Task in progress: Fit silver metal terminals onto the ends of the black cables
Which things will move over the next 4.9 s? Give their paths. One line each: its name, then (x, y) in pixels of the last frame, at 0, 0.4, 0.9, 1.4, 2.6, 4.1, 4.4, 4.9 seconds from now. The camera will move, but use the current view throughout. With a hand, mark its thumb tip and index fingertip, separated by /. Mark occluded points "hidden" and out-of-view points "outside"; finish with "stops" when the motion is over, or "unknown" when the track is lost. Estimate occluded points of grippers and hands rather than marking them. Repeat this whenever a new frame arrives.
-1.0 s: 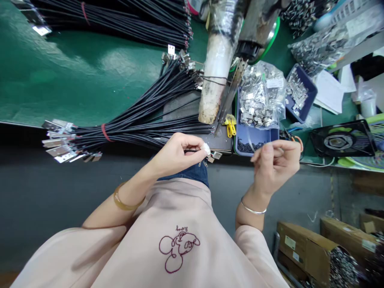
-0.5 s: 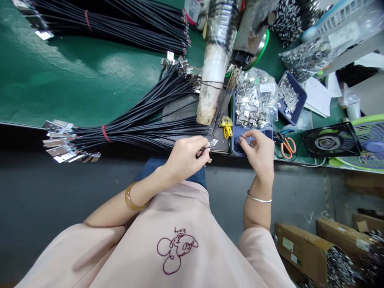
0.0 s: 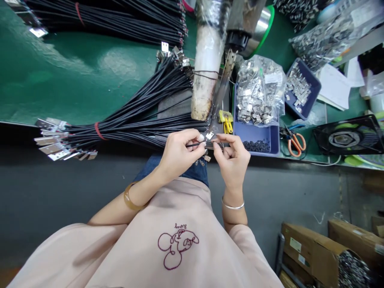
black cable: hidden hidden hidden hidden hidden hidden (195, 130) (187, 156)
thin metal pick tool: (223, 128) (224, 128) hidden hidden (221, 122) hidden (263, 122) hidden
left hand: (201, 145)/(200, 149) (201, 146)/(200, 151) (202, 143)/(205, 147) (204, 145)/(204, 151) (204, 139)/(206, 143) (198, 140)/(199, 142) (194, 129)/(196, 133) (196, 157)/(194, 164)
right hand: (216, 144)/(215, 138) (211, 146)/(210, 141) (216, 144)/(214, 141) (210, 143)/(208, 147) (214, 142)/(215, 145) unknown

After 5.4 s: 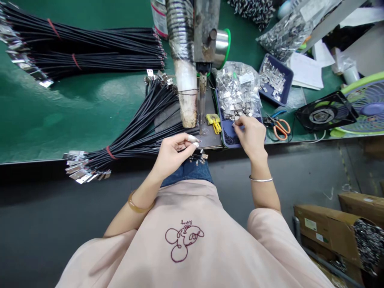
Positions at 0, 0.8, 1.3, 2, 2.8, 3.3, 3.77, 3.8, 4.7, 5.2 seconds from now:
black cable: (184, 147) (186, 147) (186, 148) (186, 146) (186, 146) (186, 145) (185, 144) (185, 144) (185, 140) (187, 144)
silver metal terminal: (235, 122) (210, 142) (206, 140) (209, 139) (205, 141) (204, 142) (205, 138) (205, 138) (203, 135) (204, 139)
right hand: (236, 126)/(235, 128) (213, 145)/(213, 148) (211, 144)/(211, 146) (215, 145)/(215, 145) (212, 149)/(212, 149) (212, 150)/(212, 149) (211, 146)/(210, 146) (210, 146)/(209, 146) (205, 147)/(202, 149) (208, 145)/(205, 147)

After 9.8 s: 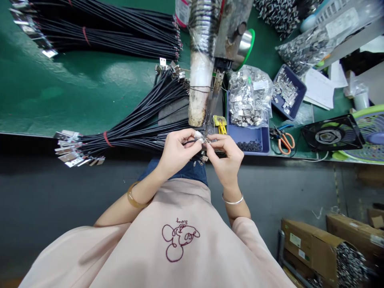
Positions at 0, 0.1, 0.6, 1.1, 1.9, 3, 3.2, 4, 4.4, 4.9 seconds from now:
black cable: (190, 142) (190, 140) (190, 144) (190, 142) (189, 151) (191, 152) (191, 147) stops
silver metal terminal: (208, 140) (207, 139) (207, 142) (206, 141) (207, 149) (211, 151) (210, 148) (207, 145) (206, 140) (205, 145)
thin metal pick tool: (217, 122) (217, 122) (216, 122) (215, 123) hidden (241, 131) (237, 130) (216, 125) stops
left hand: (203, 142)/(203, 144) (203, 141)/(203, 142) (202, 144)/(201, 145) (202, 142)/(201, 142) (202, 152)/(202, 153) (202, 152)/(203, 155) (202, 148)/(199, 157) (203, 148)/(198, 149) stops
right hand: (209, 145)/(208, 149) (209, 143)/(207, 147) (209, 148)/(208, 151) (208, 147)/(207, 151) (210, 148)/(212, 151) (236, 134)/(233, 138) (232, 131)/(230, 131) (211, 142)/(207, 147) (210, 142)/(206, 149) (206, 144)/(207, 154)

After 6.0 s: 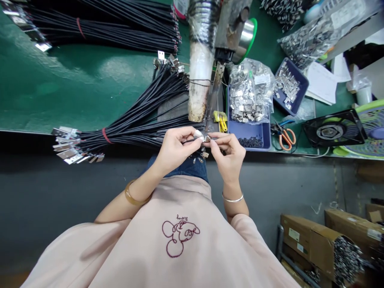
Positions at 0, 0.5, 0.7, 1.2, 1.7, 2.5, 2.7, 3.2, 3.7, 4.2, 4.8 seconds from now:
black cable: (190, 141) (190, 138) (190, 140) (188, 153) hidden hidden hidden hidden hidden hidden hidden
black cable: hidden hidden hidden hidden (195, 126) (187, 143) (188, 143) (189, 143) (189, 143) (189, 142) (188, 138)
silver metal terminal: (208, 138) (206, 136) (207, 138) (202, 151) hidden hidden hidden hidden hidden hidden hidden
thin metal pick tool: (219, 121) (214, 116) (219, 116) (252, 138) hidden hidden hidden hidden hidden hidden (218, 119)
left hand: (204, 140)/(203, 144) (204, 137)/(202, 140) (205, 140)/(202, 143) (199, 155)/(199, 158) (194, 132)/(196, 133) (199, 142)/(200, 144) (200, 144)/(201, 144) (201, 144)/(200, 145) (202, 146)/(201, 147) (203, 143)/(204, 144) (202, 139)/(202, 142)
right hand: (211, 142)/(213, 146) (209, 137)/(210, 140) (210, 140)/(212, 144) (263, 152)/(268, 146) (243, 119)/(246, 125) (216, 143)/(216, 145) (213, 143)/(212, 143) (216, 144)/(215, 146) (215, 144)/(214, 145) (213, 143)/(213, 143) (210, 145)/(208, 146)

